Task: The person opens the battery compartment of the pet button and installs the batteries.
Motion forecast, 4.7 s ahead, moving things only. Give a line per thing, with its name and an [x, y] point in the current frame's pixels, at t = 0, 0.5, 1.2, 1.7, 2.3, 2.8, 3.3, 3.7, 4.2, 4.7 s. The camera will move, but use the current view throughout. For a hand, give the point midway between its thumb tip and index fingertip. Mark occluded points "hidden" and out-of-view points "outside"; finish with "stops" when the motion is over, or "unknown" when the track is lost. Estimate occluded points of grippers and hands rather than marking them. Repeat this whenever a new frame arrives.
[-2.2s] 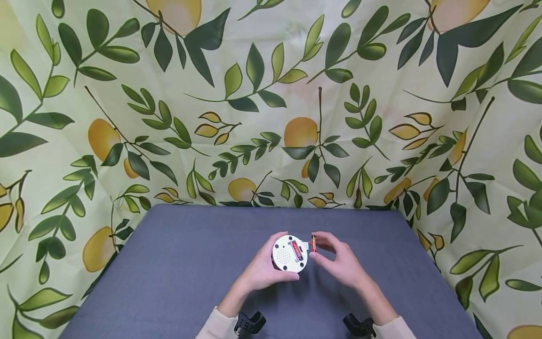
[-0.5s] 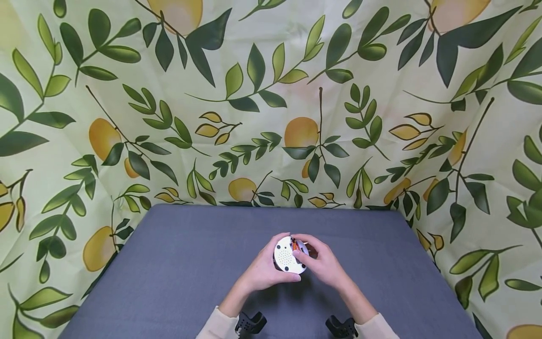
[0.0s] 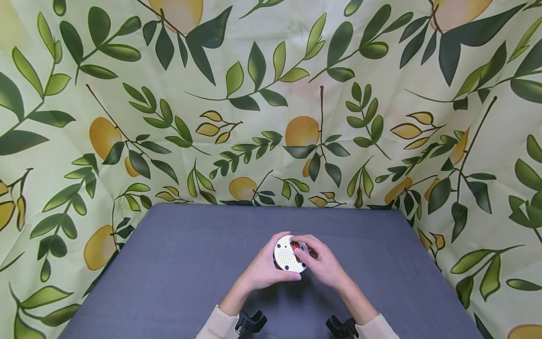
red battery: [296, 247] [296, 252] [297, 255] [297, 256] [297, 258] [295, 253] stops
right hand: [295, 248] [296, 243] [295, 245] [295, 246] [295, 247] [297, 245] [304, 238] [307, 237] [304, 240] [303, 243]

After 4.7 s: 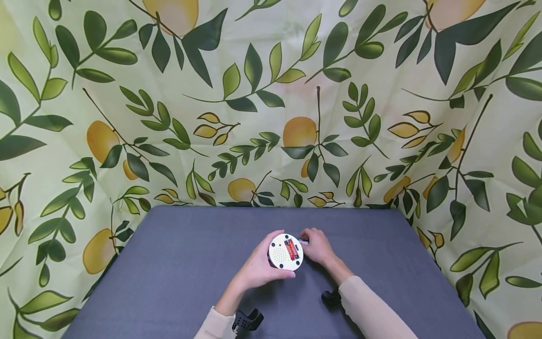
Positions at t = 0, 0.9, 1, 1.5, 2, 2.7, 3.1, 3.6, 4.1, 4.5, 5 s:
white battery cover: [303, 243] [304, 246] [304, 246] [304, 248] [303, 245] [304, 241] [301, 241] [295, 245] [292, 248] stops

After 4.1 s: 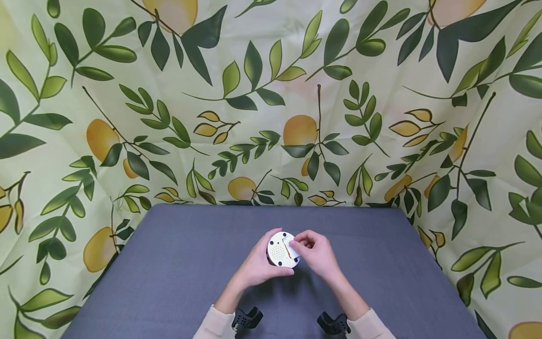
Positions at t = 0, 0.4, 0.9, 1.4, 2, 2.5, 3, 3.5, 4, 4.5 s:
green and white pet button: [284, 250] [283, 250] [283, 250] [283, 250] [284, 250] [285, 251] [285, 252] [287, 252] [290, 257] [292, 260]
white battery cover: [292, 248] [290, 248] [290, 248] [289, 247] [291, 248] [292, 249] [293, 250] [294, 251] [297, 256] [299, 259]
left hand: [290, 251] [289, 251] [289, 251] [289, 251] [290, 252] [291, 253] [292, 253] [293, 253] [297, 259] [294, 261]
right hand: [295, 245] [293, 245] [292, 246] [291, 247] [294, 246] [294, 246] [295, 246] [298, 250] [298, 258] [300, 261]

